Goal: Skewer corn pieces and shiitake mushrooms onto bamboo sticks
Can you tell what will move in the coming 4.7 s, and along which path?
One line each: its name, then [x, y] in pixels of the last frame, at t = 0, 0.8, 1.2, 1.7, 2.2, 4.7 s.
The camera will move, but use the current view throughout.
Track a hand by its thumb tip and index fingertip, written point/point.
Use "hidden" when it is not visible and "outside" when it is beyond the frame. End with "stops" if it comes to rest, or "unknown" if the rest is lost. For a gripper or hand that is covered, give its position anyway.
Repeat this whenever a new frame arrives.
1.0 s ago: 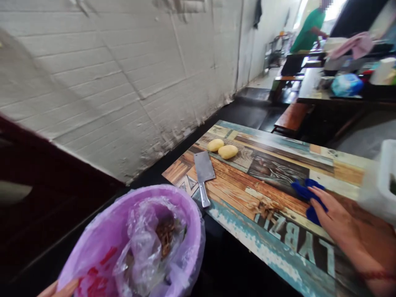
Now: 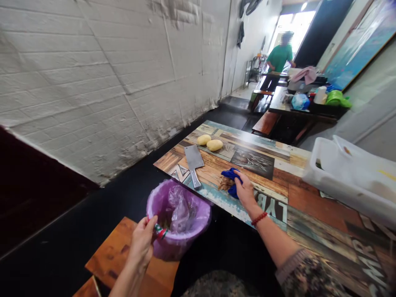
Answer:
purple waste bin with plastic liner: [179, 216] [169, 214] [169, 211] [171, 211] [174, 210] hidden
blue cleaning cloth: [231, 180] [246, 177] [246, 177] [243, 172] [213, 182] [300, 166]
steel cleaver: [194, 162] [194, 161] [199, 152] stops
left hand: [161, 215]/[155, 222] [150, 213]/[147, 220] [149, 214]/[147, 218] [154, 211]/[150, 216] [158, 214]/[153, 220] unknown
right hand: [238, 178]/[234, 172] [189, 185]/[188, 171] [211, 164]/[206, 160] [244, 174]/[248, 163] [218, 189]/[212, 180] [286, 165]/[281, 154]

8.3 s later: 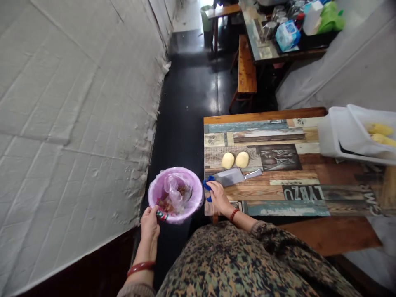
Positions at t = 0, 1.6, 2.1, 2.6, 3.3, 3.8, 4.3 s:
purple waste bin with plastic liner: [176, 195] hidden [185, 180] [182, 175] [185, 173] [188, 174] [192, 174]
blue cleaning cloth: [209, 185] [199, 189] [199, 188] [202, 180] [244, 177] [256, 194] [293, 188]
steel cleaver: [234, 177] [234, 177] [234, 177] [234, 177] [229, 172] [241, 183] [304, 167]
right hand: [212, 191]/[205, 183] [201, 186]/[203, 178] [201, 189]/[201, 181] [201, 187]/[198, 180] [251, 175]/[247, 170] [263, 194]/[258, 189] [299, 191]/[298, 183]

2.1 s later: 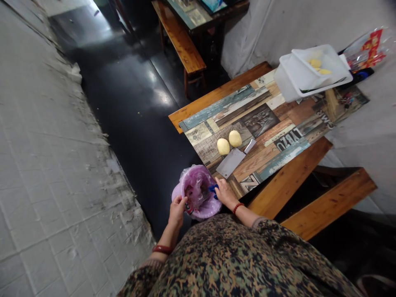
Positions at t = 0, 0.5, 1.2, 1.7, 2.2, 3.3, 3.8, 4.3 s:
purple waste bin with plastic liner: [198, 192] [194, 190] [195, 186] [198, 184] [202, 182] [194, 184] [188, 180] [184, 179]
blue cleaning cloth: [214, 190] [214, 181] [247, 155] [264, 164] [286, 141] [241, 157] [232, 159] [223, 126]
steel cleaver: [234, 161] [234, 161] [228, 160] [239, 167] [275, 127] stops
left hand: [189, 197]/[187, 200] [181, 197]/[177, 200] [183, 193]/[178, 197] unknown
right hand: [216, 190]/[212, 182] [216, 188]/[210, 183] [252, 149]/[245, 148] [270, 160]/[264, 158] [291, 142]/[287, 136] [236, 170]/[229, 160] [227, 174]/[220, 163] [225, 128]/[223, 117]

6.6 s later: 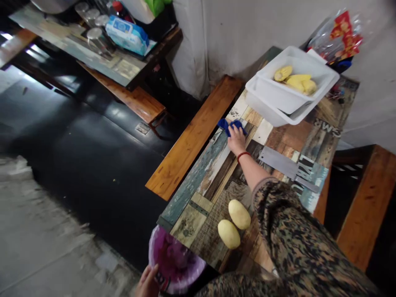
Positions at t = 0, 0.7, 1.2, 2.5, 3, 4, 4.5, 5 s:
purple waste bin with plastic liner: hidden [167, 272] outside outside outside [201, 296] outside outside
blue cleaning cloth: [230, 127] outside hidden hidden hidden outside [269, 290] outside
peeled potato: [229, 233] [229, 233] [229, 233] [228, 234] [224, 195] [229, 198] stops
right hand: [227, 141]/[222, 129] [186, 215]/[176, 207] [242, 295]/[230, 278] [230, 254]/[230, 230] [224, 211]/[223, 194] [283, 231]/[277, 215] [249, 242]/[245, 226] [210, 245]/[202, 232]

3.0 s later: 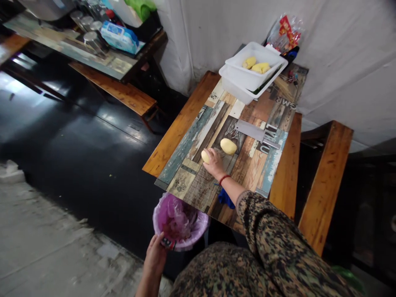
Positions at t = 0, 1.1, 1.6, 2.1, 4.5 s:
purple waste bin with plastic liner: [180, 223] [191, 222] [188, 222] [176, 229] hidden
blue cleaning cloth: [225, 198] [254, 164] [221, 172] [179, 185] [208, 177]
left hand: [165, 232]/[163, 234] [175, 230]/[172, 230] [174, 231]/[171, 233] [162, 242]/[161, 243] unknown
right hand: [205, 163]/[204, 150] [248, 171]/[244, 161] [225, 182]/[221, 173] [195, 186]/[189, 178] [213, 191]/[208, 184]

